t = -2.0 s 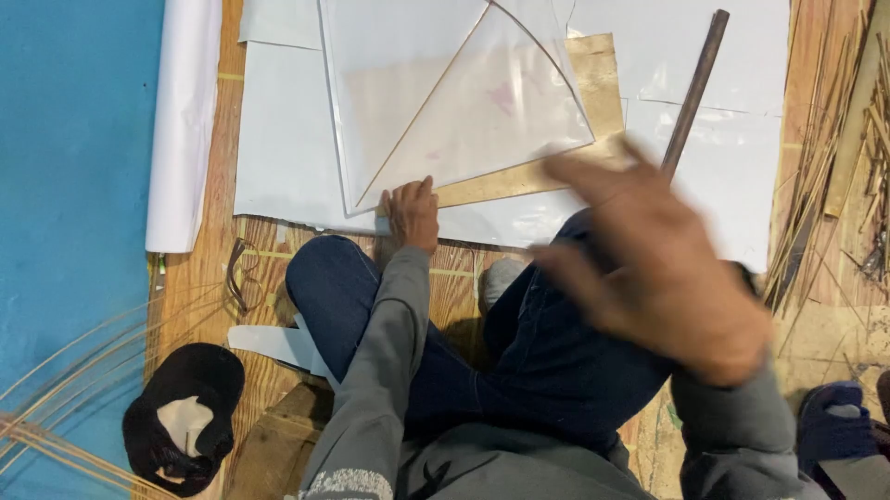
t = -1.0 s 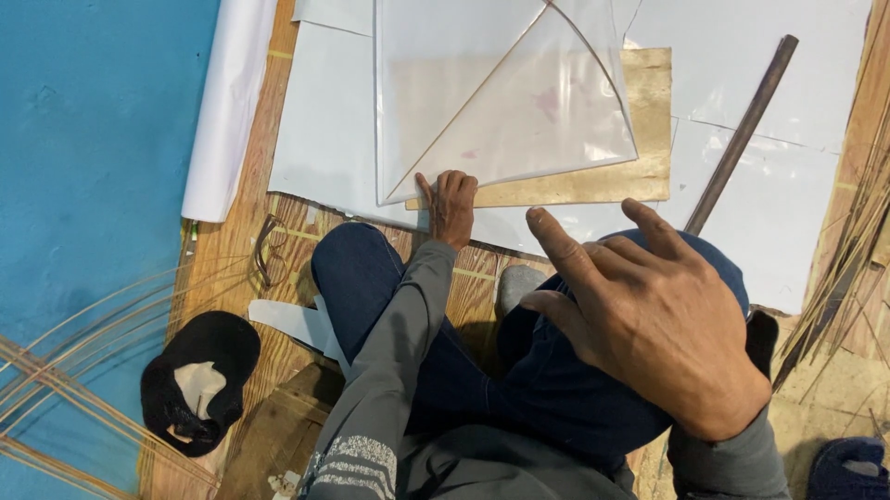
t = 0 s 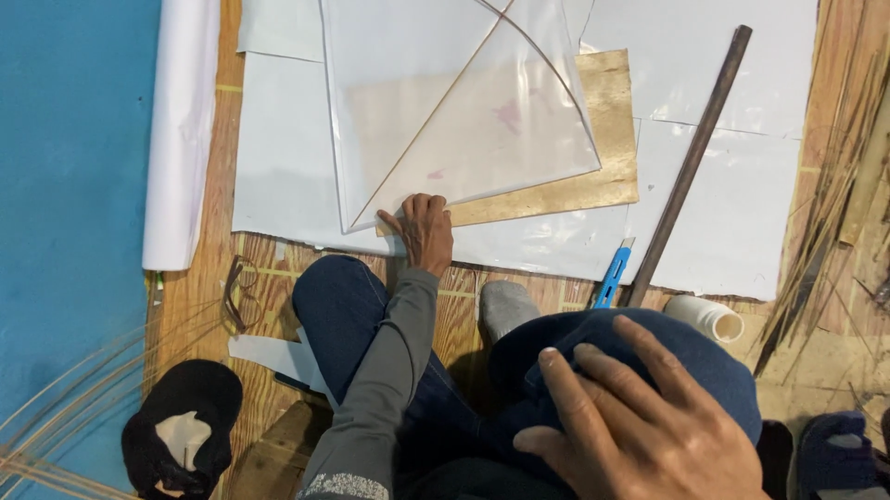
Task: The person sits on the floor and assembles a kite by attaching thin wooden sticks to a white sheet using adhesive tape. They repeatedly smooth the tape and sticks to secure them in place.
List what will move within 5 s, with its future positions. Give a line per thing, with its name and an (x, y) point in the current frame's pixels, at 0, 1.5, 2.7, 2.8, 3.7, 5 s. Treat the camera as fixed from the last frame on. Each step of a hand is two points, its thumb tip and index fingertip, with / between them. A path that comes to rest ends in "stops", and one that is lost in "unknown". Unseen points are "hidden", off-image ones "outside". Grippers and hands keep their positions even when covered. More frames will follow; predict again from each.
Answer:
translucent white kite with bamboo frame: (451, 86) (451, 86) (456, 89) (457, 88) (491, 104) (492, 109)
left hand: (445, 216)/(445, 211) (483, 204)/(483, 188) (513, 189)/(511, 187) (513, 189)/(512, 188) (525, 201)/(527, 196) (529, 207)/(534, 201)
right hand: (519, 442)/(536, 356) (599, 176)/(588, 136) (608, 163)/(604, 140) (609, 165)/(606, 141) (642, 190)/(653, 161) (642, 198)/(649, 173)

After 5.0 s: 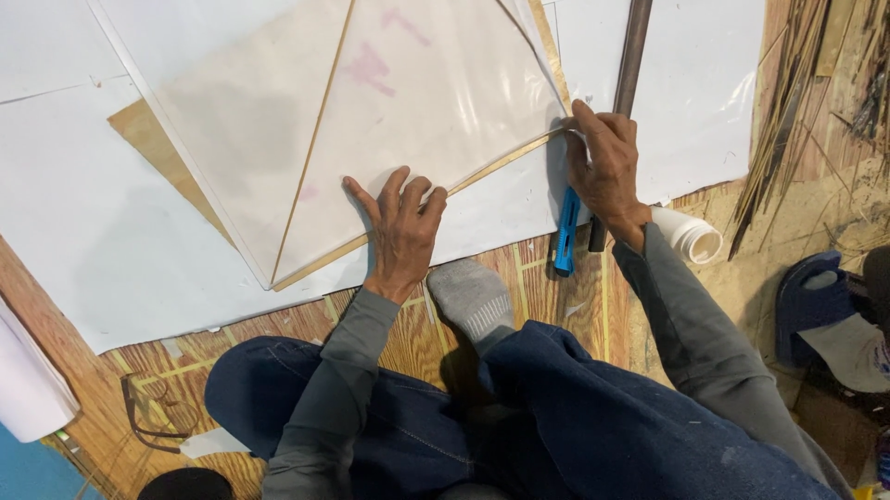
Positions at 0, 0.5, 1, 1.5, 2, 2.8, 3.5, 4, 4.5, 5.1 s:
left hand: (437, 200)/(439, 196) (434, 201)/(443, 194) (430, 204)/(444, 192) (412, 211)/(440, 194) (418, 210)/(441, 193) (416, 211)/(440, 194) (424, 206)/(443, 194) stops
right hand: (574, 133)/(574, 104) (567, 149)/(556, 129) (612, 184)/(634, 158) (671, 258)/(694, 255) (664, 255)/(690, 243) (706, 239)/(721, 249) (574, 152)/(569, 125) (573, 144)/(558, 125) (564, 150)/(553, 131) (474, 208)/(471, 169)

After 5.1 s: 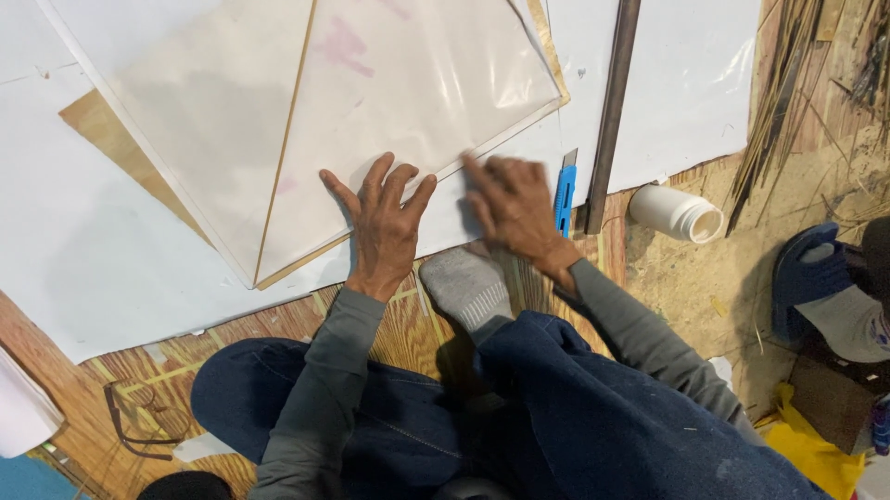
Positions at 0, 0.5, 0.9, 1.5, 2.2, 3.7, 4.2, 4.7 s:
left hand: (415, 196)/(431, 182) (415, 196)/(432, 183) (413, 198)/(430, 185) (409, 196)/(431, 183) (414, 196)/(429, 185) (382, 198)/(392, 187) (389, 206)/(396, 184) (387, 208)/(396, 185)
right hand: (467, 197)/(461, 156) (470, 199)/(476, 148) (525, 155)/(527, 115) (553, 133)/(563, 102) (526, 158)/(531, 125) (694, 210)/(711, 228) (479, 197)/(478, 157) (434, 229)/(421, 188)

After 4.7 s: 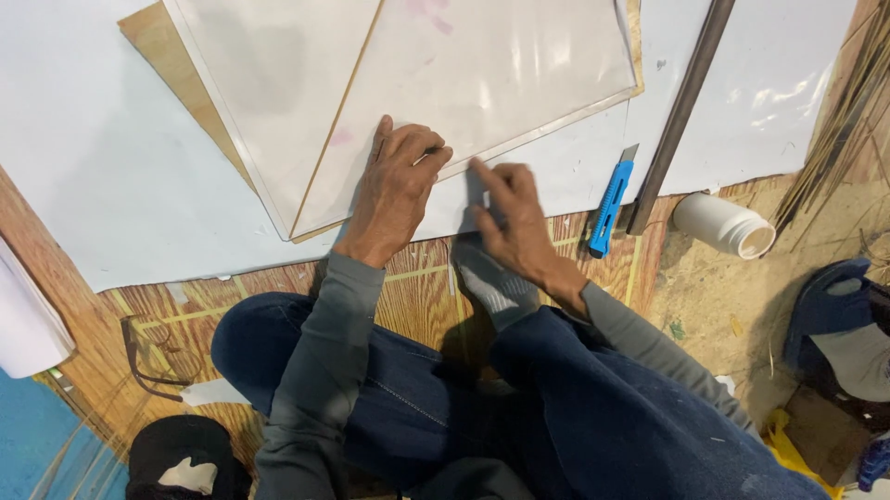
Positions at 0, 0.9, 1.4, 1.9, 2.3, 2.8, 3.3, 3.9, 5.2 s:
left hand: (437, 177)/(451, 155) (434, 173)/(450, 155) (421, 174)/(451, 154) (417, 176)/(451, 156) (422, 175)/(453, 155) (424, 172)/(452, 153) (417, 175)/(452, 156) (417, 174)/(451, 156) (384, 172)/(399, 128)
right hand: (479, 207)/(474, 162) (484, 193)/(491, 148) (439, 223)/(440, 176) (550, 164)/(566, 115) (509, 187)/(518, 141) (451, 229)/(447, 186) (569, 157)/(574, 111) (515, 180)/(520, 134) (746, 249)/(781, 255)

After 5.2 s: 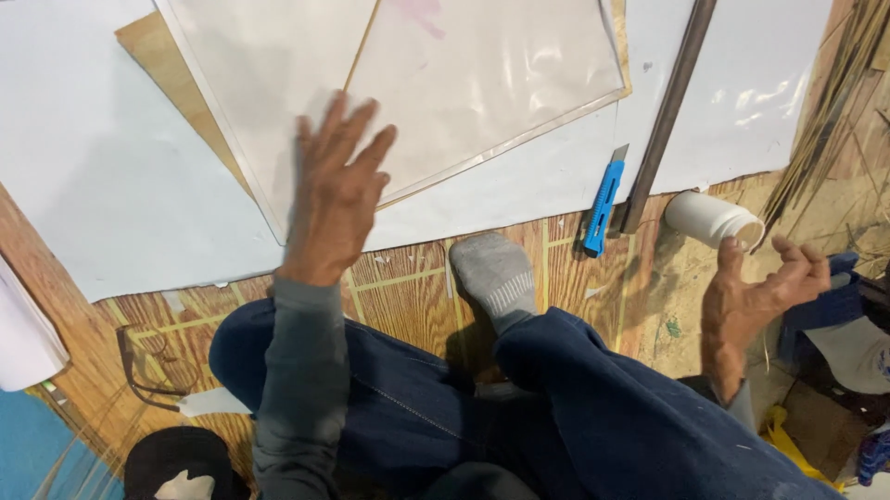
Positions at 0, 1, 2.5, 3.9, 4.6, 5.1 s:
left hand: (379, 175)/(393, 131) (341, 217)/(334, 127) (341, 221)/(334, 129) (341, 220)/(334, 130) (348, 215)/(330, 134) (341, 218)/(332, 133)
right hand: (736, 242)/(770, 248) (699, 229)/(773, 211) (463, 201)/(463, 163) (426, 223)/(424, 184) (384, 244)/(373, 208) (453, 206)/(448, 167)

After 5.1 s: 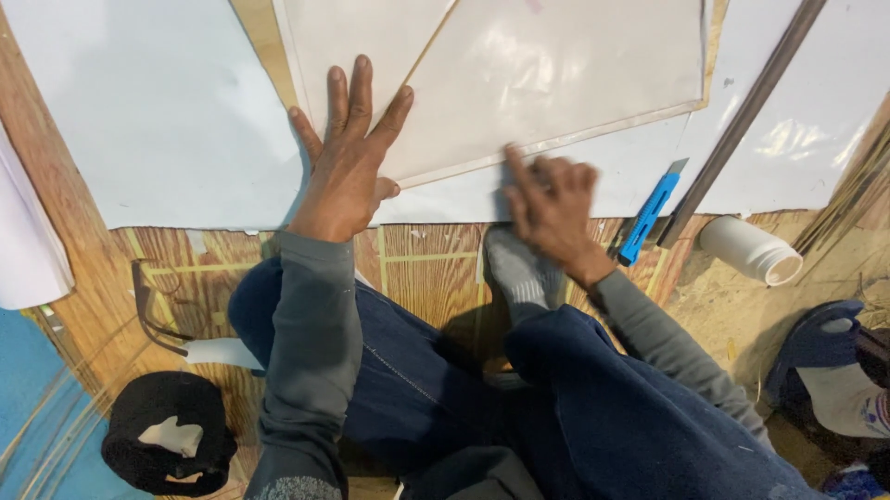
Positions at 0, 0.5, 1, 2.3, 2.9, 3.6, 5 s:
left hand: (391, 183)/(408, 90) (364, 167)/(396, 89) (365, 171)/(396, 93) (344, 165)/(329, 68) (348, 158)/(293, 66) (352, 152)/(290, 66) (355, 142)/(284, 61)
right hand: (507, 190)/(513, 148) (445, 206)/(424, 164) (435, 213)/(404, 185) (749, 269)/(775, 275) (738, 256)/(797, 247) (737, 255)/(808, 250) (362, 212)/(323, 206)

